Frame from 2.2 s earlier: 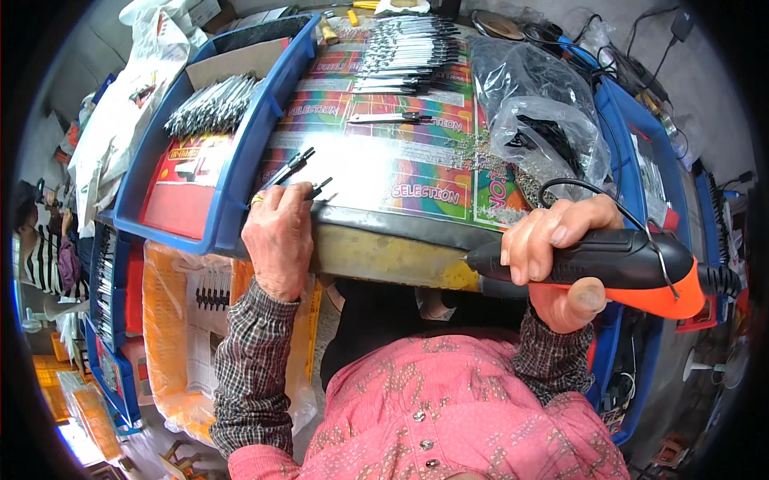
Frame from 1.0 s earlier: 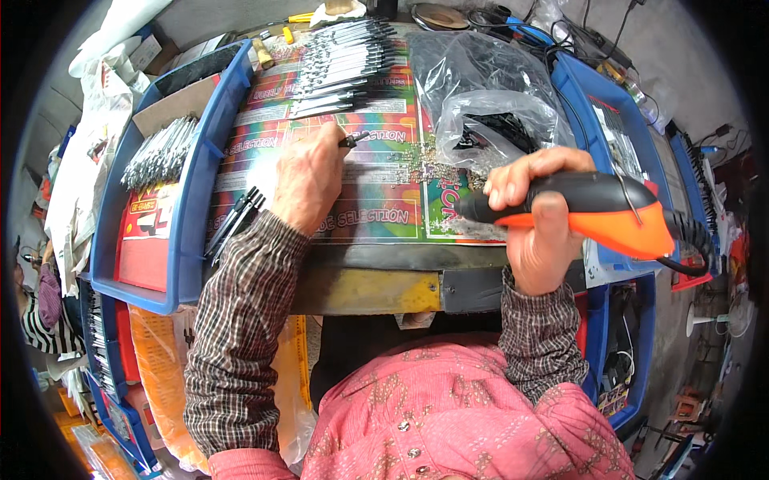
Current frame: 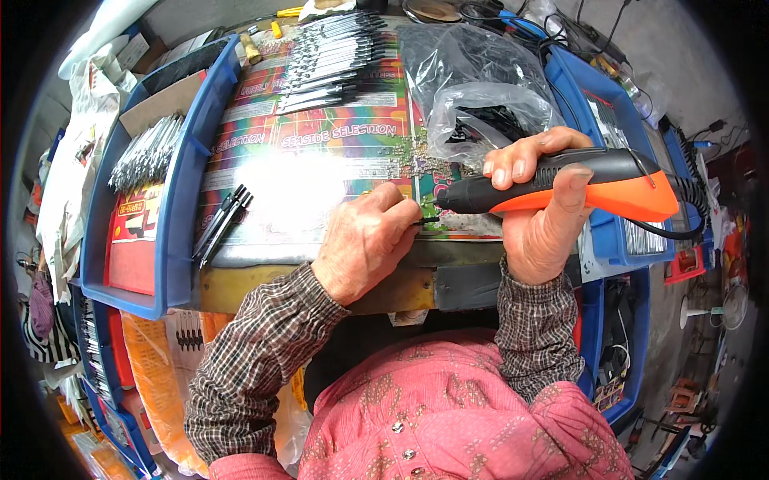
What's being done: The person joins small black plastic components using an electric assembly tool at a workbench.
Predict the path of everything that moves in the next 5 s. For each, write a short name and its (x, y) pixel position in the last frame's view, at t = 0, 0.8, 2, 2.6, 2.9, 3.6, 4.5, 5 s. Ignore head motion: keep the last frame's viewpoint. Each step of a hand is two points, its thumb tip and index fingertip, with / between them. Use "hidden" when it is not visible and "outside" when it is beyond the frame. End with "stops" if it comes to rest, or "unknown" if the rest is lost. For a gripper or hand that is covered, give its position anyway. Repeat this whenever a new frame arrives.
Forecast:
black and orange electric screwdriver: (567, 186) (577, 196) (561, 179) (571, 221) (570, 221) (576, 213) (581, 272) (537, 334)
metal strip with black plastic tip: (402, 223) (397, 223) (401, 232) (397, 247) (399, 248) (400, 245) (369, 287) (365, 332)
left hand: (406, 228)/(412, 217) (407, 228)/(413, 208) (396, 239)/(407, 226) (391, 253)/(396, 246) (392, 255)/(401, 243) (391, 249)/(406, 233) (381, 291)/(382, 273) (368, 328)/(372, 313)
right hand: (573, 173)/(553, 140) (630, 210)/(562, 153) (541, 166)/(526, 137) (637, 250)/(572, 169) (637, 246)/(571, 169) (649, 237)/(574, 169) (648, 331)/(588, 226) (579, 417)/(528, 292)

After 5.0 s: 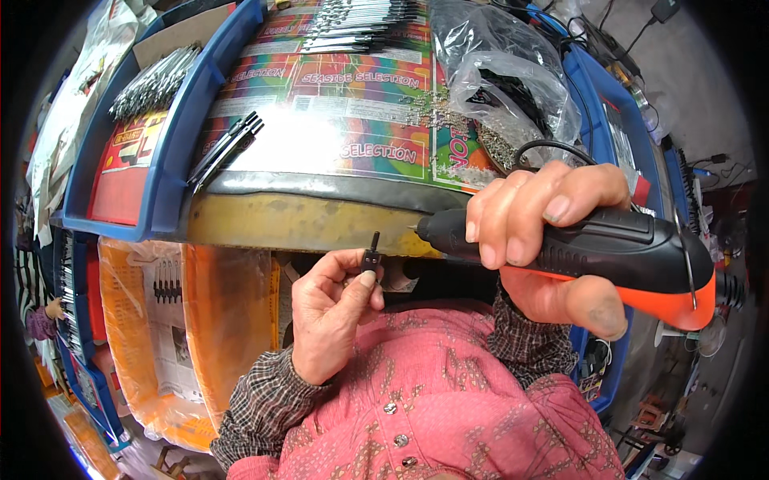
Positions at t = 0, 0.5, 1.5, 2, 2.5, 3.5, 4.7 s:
black and orange electric screwdriver: (579, 252) (566, 254) (538, 258) (534, 261) (512, 248) (510, 271) (485, 253)
metal strip with black plastic tip: (367, 276) (382, 283) (387, 269) stops
left hand: (369, 273)/(374, 259) (389, 270)/(396, 265) (394, 263)/(396, 263) (395, 265)/(396, 263) (399, 265)/(399, 265) stops

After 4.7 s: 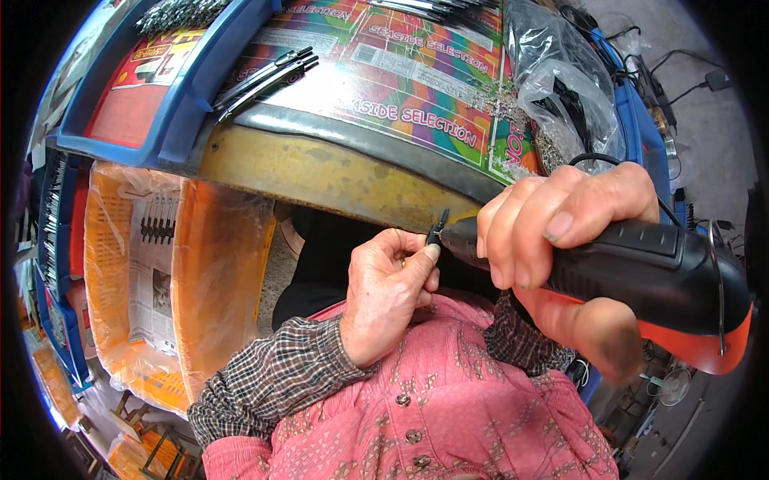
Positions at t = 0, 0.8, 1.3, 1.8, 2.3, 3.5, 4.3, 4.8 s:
black and orange electric screwdriver: (613, 266) (643, 279) (656, 260) (661, 254) (663, 250) (664, 234) (650, 214) (645, 204)
metal strip with black plastic tip: (430, 246) (404, 245) (282, 90) (284, 75) (297, 72) stops
left hand: (434, 246)/(433, 251) (399, 240)/(398, 225) (278, 104)/(291, 79) (274, 91)/(283, 62) (439, 108)/(448, 58) (489, 202)/(507, 132) outside outside
right hand: (605, 369)/(571, 237) (665, 365)/(646, 245) (664, 317)/(633, 219) (657, 286)/(634, 205) (656, 274)/(632, 205) (675, 260)/(645, 205) (663, 238)/(631, 202) (664, 229)/(630, 199)

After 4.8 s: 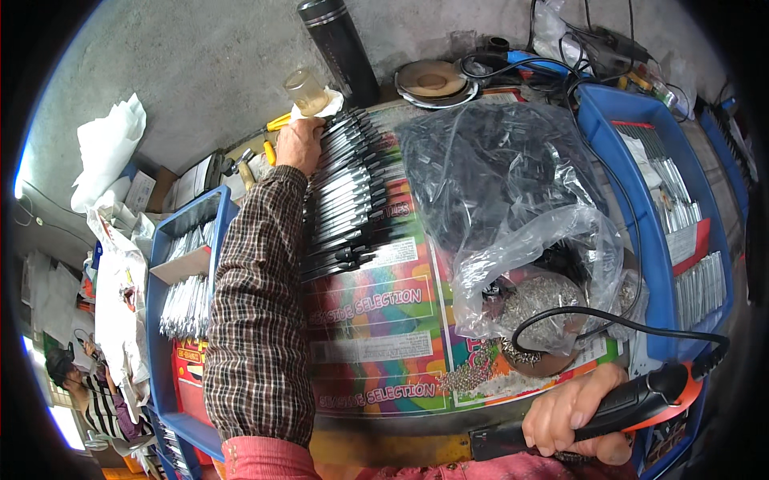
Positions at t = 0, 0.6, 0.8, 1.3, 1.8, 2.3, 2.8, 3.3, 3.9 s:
black and orange electric screwdriver: (607, 410) (612, 415) (606, 407) (613, 411) (612, 413) (608, 421) (606, 459) (603, 479) (581, 473)
bunch of metal strips with black tips: (346, 198) (346, 196) (345, 201) (361, 241) (382, 306) (379, 320) stops
metal strip with black plastic tip: hidden hidden hidden hidden hidden (342, 206) (301, 209) (345, 358) (402, 426)
left hand: (317, 128)/(320, 121) (322, 123)/(322, 119) (320, 130)/(320, 124) (334, 158)/(333, 152) (351, 201)/(348, 192) (351, 202)/(346, 194) (311, 201)/(304, 196) (350, 349)/(347, 339) (416, 426)/(411, 416)
right hand: (618, 447)/(584, 412) (619, 478)/(585, 422) (610, 448)/(579, 409) (611, 439)/(588, 398) (626, 435)/(588, 393) (622, 445)/(588, 395) outside/(586, 426) outside/(584, 441) outside/(563, 421)

